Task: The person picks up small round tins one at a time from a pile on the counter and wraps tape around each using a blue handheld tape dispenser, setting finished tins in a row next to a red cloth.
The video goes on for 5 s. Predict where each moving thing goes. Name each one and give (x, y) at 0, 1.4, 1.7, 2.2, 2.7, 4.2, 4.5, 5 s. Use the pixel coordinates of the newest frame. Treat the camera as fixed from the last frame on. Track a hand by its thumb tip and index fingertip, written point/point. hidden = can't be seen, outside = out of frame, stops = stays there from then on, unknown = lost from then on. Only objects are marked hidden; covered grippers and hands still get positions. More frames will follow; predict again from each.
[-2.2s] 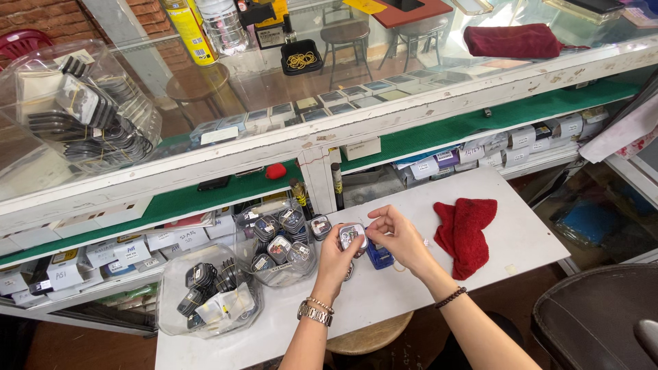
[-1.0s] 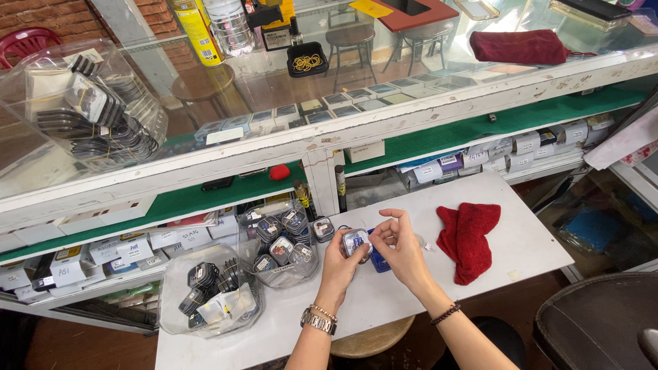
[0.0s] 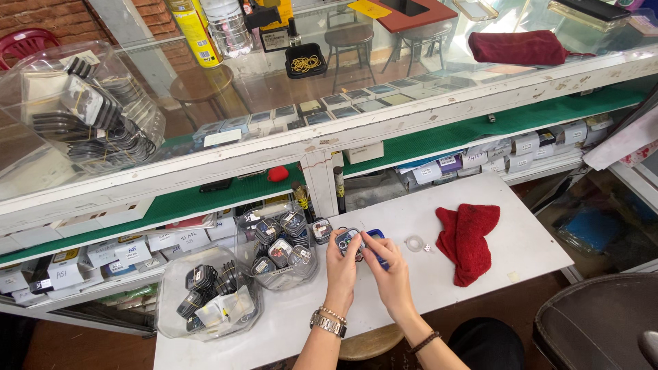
small clear-lidded tin: (344, 271) (344, 271) (344, 271) (344, 271) (344, 271) (345, 259) (347, 249) (348, 250)
left hand: (358, 236)/(354, 233) (363, 282)/(338, 254) (366, 270)/(350, 245) (388, 279)/(363, 228) (386, 280)/(363, 232) (353, 264)/(351, 260) (349, 252)/(352, 246) (353, 251)/(353, 247)
right hand: (363, 253)/(362, 234) (351, 237)/(351, 230) (365, 235)/(366, 231) (383, 255)/(386, 261) (389, 266)/(391, 272) (369, 269)/(369, 270) (366, 262)/(368, 263) (364, 259)/(368, 262)

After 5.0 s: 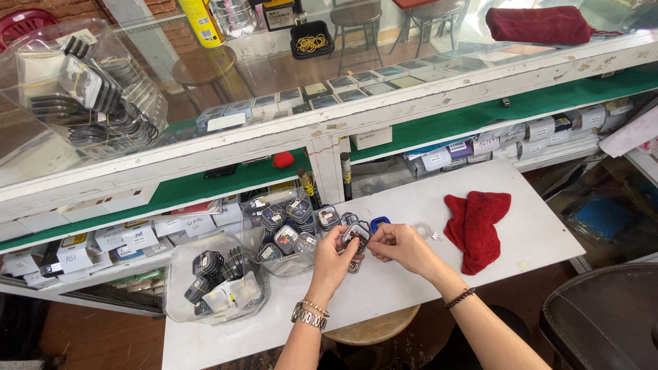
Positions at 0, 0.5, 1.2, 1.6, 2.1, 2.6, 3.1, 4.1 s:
small clear-lidded tin: (355, 237) (350, 240) (344, 234) (341, 235) (347, 241) (340, 237) (342, 235) (378, 257)
left hand: (359, 238)/(359, 234) (360, 239)/(353, 235) (348, 231)/(343, 228) (350, 233)/(344, 225) (350, 235)/(348, 228) (346, 231)/(340, 222) (346, 231)/(345, 221) (390, 259)/(390, 249)
right hand: (370, 246)/(373, 249) (366, 248)/(371, 248) (371, 235)/(368, 230) (361, 236)/(366, 237) (366, 233)/(364, 237) (366, 248)/(362, 226) (361, 244)/(354, 232) (381, 242)/(388, 248)

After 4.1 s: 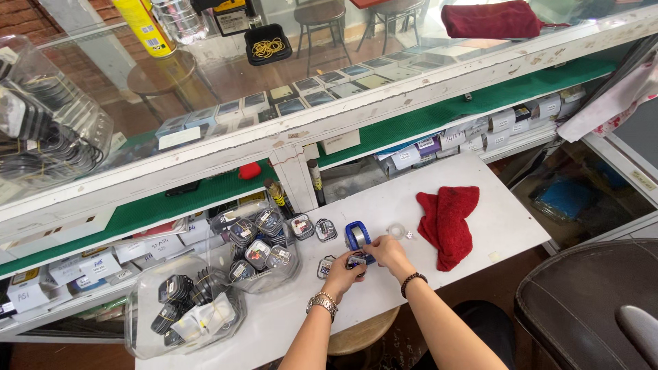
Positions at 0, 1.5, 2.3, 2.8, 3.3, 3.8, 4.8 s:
small clear-lidded tin: (356, 263) (350, 260) (352, 255) (342, 254) (330, 251) (324, 247) (335, 251)
left hand: (370, 262)/(369, 250) (363, 255)/(362, 249) (364, 255)/(360, 250) (355, 249)/(353, 244) (347, 253)/(341, 241) (339, 242)/(332, 237) (336, 249)/(340, 246)
right hand: (360, 245)/(368, 250) (369, 259)/(377, 263) (364, 253)/(366, 262) (359, 267)/(363, 277) (357, 269)/(366, 268) (359, 246)/(353, 247) (348, 242)/(348, 246)

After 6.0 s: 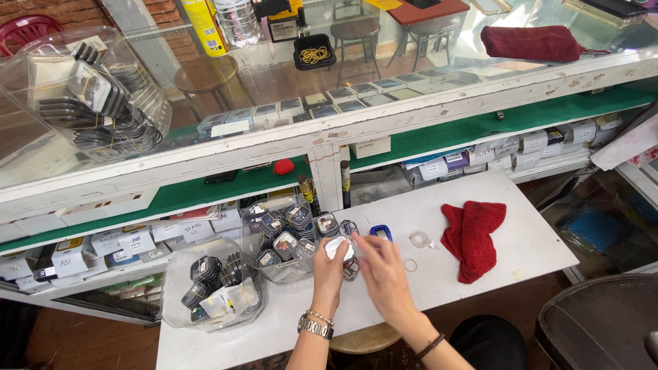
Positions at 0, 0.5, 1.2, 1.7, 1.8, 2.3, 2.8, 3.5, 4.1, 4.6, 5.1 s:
small clear-lidded tin: (339, 249) (343, 249) (347, 263) (370, 228) (361, 227) (349, 229) stops
small clear-lidded tin: (351, 269) (351, 269) (351, 269) (351, 269) (351, 269) (348, 264) (374, 264) stops
left hand: (346, 241)/(346, 241) (347, 243)/(348, 240) (358, 266)/(357, 268) (364, 265)/(343, 245) (363, 271)/(343, 250) (359, 277)/(347, 255) (383, 264)/(383, 259) (380, 256)/(382, 256) stops
right hand: (363, 262)/(358, 236) (356, 260)/(352, 241) (365, 263)/(365, 256) (377, 224)/(373, 216) (369, 226)/(367, 220) (357, 237)/(358, 231) (386, 249)/(387, 254) (389, 259)/(391, 262) (387, 261)/(389, 265) (386, 260)/(385, 264) (386, 259)/(380, 264)

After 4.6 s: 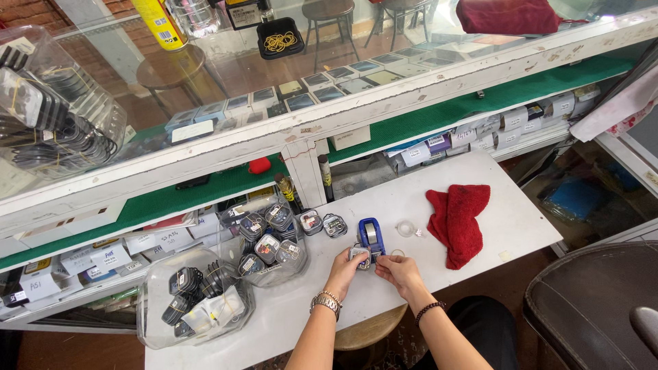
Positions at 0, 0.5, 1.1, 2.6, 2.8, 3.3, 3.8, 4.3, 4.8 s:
small clear-lidded tin: (360, 258) (360, 257) (348, 252) (345, 241) (339, 238) (341, 238) (328, 249) (372, 268) (361, 265)
left hand: (369, 249)/(371, 248) (369, 249)/(372, 247) (354, 245)/(356, 244) (355, 238)/(356, 237) (349, 233)/(348, 231) (346, 233)/(348, 229) (332, 242)/(332, 238) (377, 271)/(374, 265) (369, 273)/(361, 266)
right hand: (375, 251)/(374, 254) (375, 250)/(369, 255) (375, 257)/(369, 254) (374, 232)/(373, 208) (359, 261)/(358, 231) (359, 251)/(353, 231) (344, 263)/(334, 259) (381, 262)/(377, 259) (371, 241)/(373, 245)

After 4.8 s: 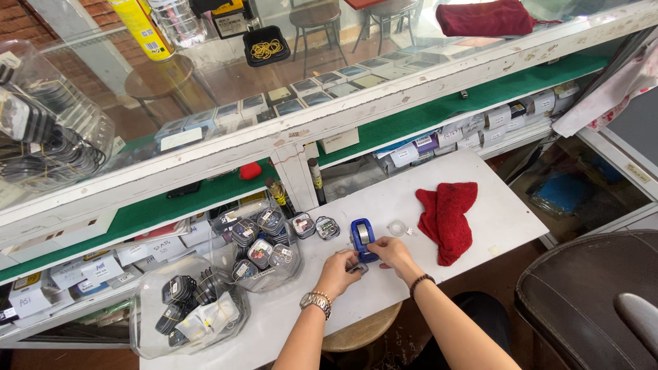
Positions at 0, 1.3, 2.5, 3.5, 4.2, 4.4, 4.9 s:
small clear-lidded tin: (356, 266) (362, 275) (349, 249) (339, 246) (342, 251) (339, 247) (338, 246)
left hand: (364, 274)/(355, 267) (368, 278)/(359, 274) (355, 249)/(356, 247) (346, 238)/(342, 234) (339, 241)/(341, 236) stops
right hand: (365, 242)/(367, 246) (367, 253)/(372, 256) (365, 248)/(370, 247) (355, 238)/(359, 243) (357, 236)/(351, 241) (356, 254)/(355, 229) (355, 249)/(345, 242)

